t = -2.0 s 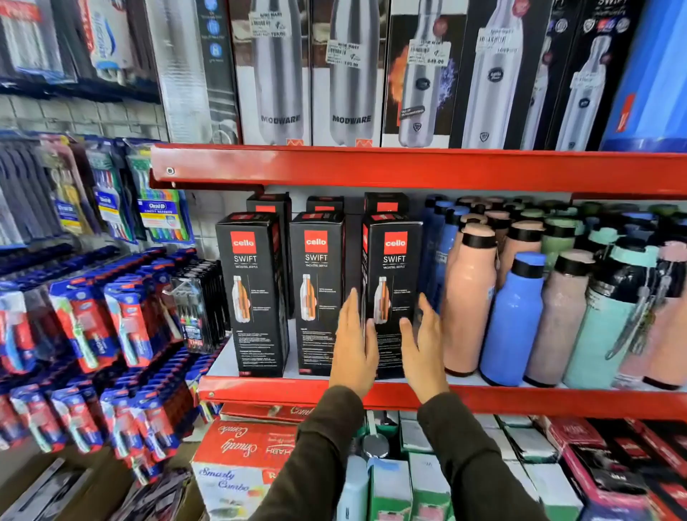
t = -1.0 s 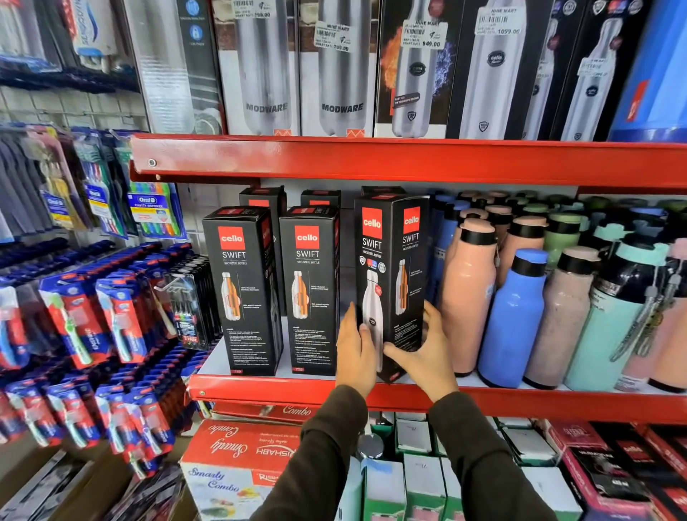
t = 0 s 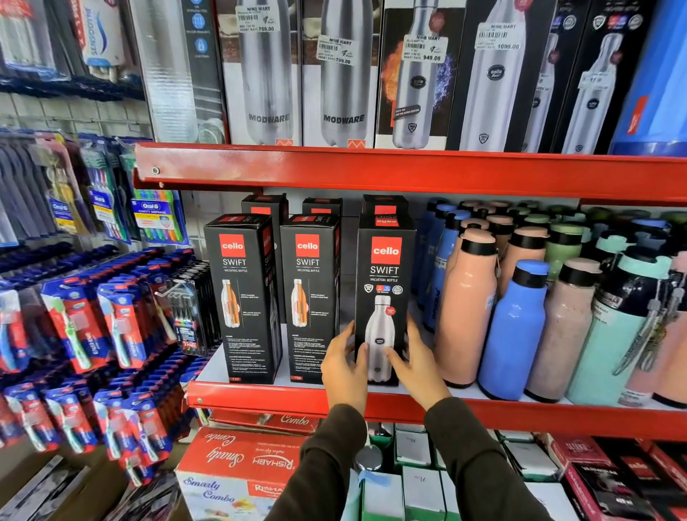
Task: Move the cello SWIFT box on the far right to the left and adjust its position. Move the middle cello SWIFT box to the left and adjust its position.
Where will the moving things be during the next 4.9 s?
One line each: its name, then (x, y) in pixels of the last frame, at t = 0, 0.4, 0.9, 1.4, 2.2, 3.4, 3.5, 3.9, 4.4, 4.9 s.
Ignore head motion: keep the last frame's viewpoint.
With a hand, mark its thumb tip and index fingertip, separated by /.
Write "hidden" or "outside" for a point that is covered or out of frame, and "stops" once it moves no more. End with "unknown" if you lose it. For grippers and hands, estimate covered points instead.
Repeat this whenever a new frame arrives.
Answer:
left hand: (366, 345)/(352, 323) (366, 348)/(355, 323) (370, 350)/(358, 322) (313, 344)/(307, 314) (280, 337)/(292, 323) (286, 340)/(282, 326) (289, 343)/(283, 330) (294, 344)/(287, 330) (294, 346)/(288, 329) (230, 343)/(212, 323)
right hand: (385, 351)/(400, 308) (388, 350)/(401, 309) (393, 351)/(408, 316) (366, 350)/(364, 327) (305, 351)/(338, 317) (316, 352)/(341, 310) (322, 352)/(338, 310) (331, 345)/(340, 310) (331, 348)/(342, 317) (275, 354)/(274, 325)

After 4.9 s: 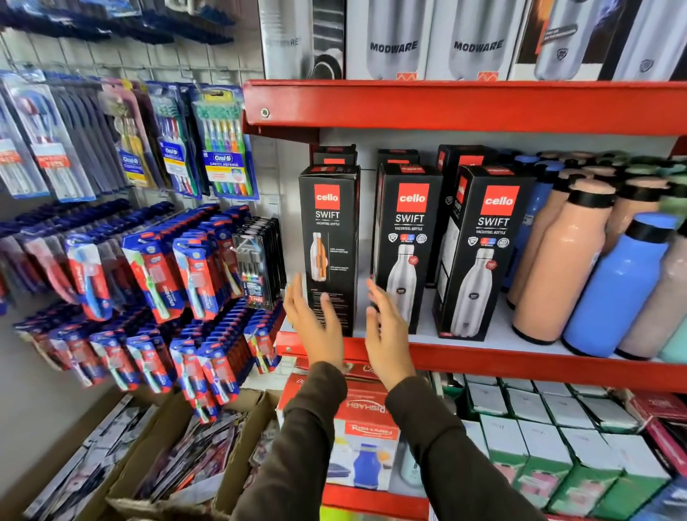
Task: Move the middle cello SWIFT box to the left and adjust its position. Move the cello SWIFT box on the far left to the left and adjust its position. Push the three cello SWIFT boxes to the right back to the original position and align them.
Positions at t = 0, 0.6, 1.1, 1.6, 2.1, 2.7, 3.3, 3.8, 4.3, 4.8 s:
black cello SWIFT bottle box: (330, 249) (334, 245) (325, 239) (313, 239) (322, 246) (327, 248) (321, 250) stops
left hand: (325, 296)/(304, 277) (290, 283)/(309, 281) (296, 282)/(292, 262) (299, 286)/(295, 272) (308, 290)/(304, 275) (303, 289)/(305, 281) (297, 300)/(298, 289) (376, 308)/(373, 273) (378, 295)/(371, 284) (375, 306)/(367, 295)
right hand: (371, 308)/(368, 280) (316, 307)/(342, 277) (306, 300)/(333, 265) (326, 292)/(345, 257) (337, 295)/(347, 261) (343, 297)/(350, 275) (340, 309)/(344, 287) (411, 302)/(431, 281) (415, 300)/(421, 288) (417, 315)/(419, 299)

